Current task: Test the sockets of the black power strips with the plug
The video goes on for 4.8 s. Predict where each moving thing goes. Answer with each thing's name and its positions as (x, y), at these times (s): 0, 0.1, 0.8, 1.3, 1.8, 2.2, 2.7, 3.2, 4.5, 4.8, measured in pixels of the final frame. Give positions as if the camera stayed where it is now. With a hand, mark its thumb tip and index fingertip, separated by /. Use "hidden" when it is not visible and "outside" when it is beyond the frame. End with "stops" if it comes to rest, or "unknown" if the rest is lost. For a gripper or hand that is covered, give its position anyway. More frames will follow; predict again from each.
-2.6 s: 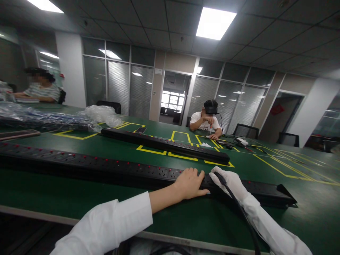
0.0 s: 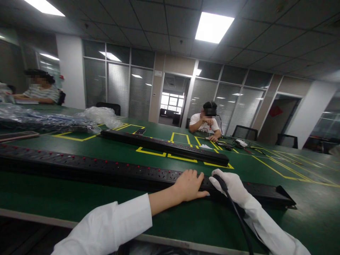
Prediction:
black test plug with cable: (221, 183) (221, 183) (224, 180) (236, 179) (234, 181) (234, 181) (234, 182) (232, 184) stops
right hand: (213, 178)/(213, 176) (213, 178)/(213, 176) (216, 176)/(215, 175) (226, 176)/(225, 175) (225, 178)/(225, 179) (225, 178)/(225, 180) (225, 179)/(226, 179) (223, 181)/(224, 181) stops

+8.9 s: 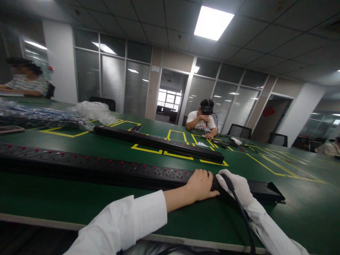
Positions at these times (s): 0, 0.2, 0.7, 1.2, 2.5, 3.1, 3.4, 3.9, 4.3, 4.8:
black test plug with cable: (227, 181) (228, 180) (228, 181) (229, 181) (247, 179) (236, 178) (237, 178) (237, 177) (239, 179) (238, 182)
right hand: (219, 178)/(220, 175) (219, 176)/(220, 175) (219, 177)/(220, 175) (220, 177)/(221, 175) (239, 176)/(234, 175) (227, 175)/(228, 176) (228, 175)/(228, 177) (228, 175)/(228, 178) (231, 177)/(229, 177) (230, 178)/(229, 178)

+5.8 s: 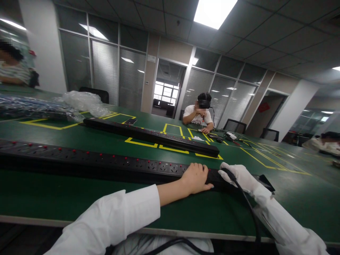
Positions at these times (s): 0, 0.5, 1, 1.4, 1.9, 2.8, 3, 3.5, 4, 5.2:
left hand: (215, 185)/(205, 169) (216, 186)/(206, 169) (231, 187)/(218, 171) stops

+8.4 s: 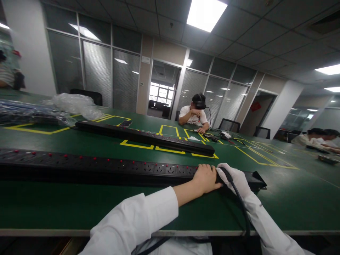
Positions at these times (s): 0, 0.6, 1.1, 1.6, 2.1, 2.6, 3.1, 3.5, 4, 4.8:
black test plug with cable: (226, 174) (226, 174) (228, 172) (227, 173) (229, 174) (229, 174) (229, 173) (230, 174) (230, 173) (249, 172)
right hand: (220, 172)/(218, 168) (219, 172)/(219, 168) (221, 168)/(218, 166) (221, 170)/(219, 167) (222, 170)/(220, 166) (221, 170)/(220, 167) (222, 170)/(221, 165) (222, 170)/(221, 165) (223, 169)/(221, 165) (243, 166)/(236, 165)

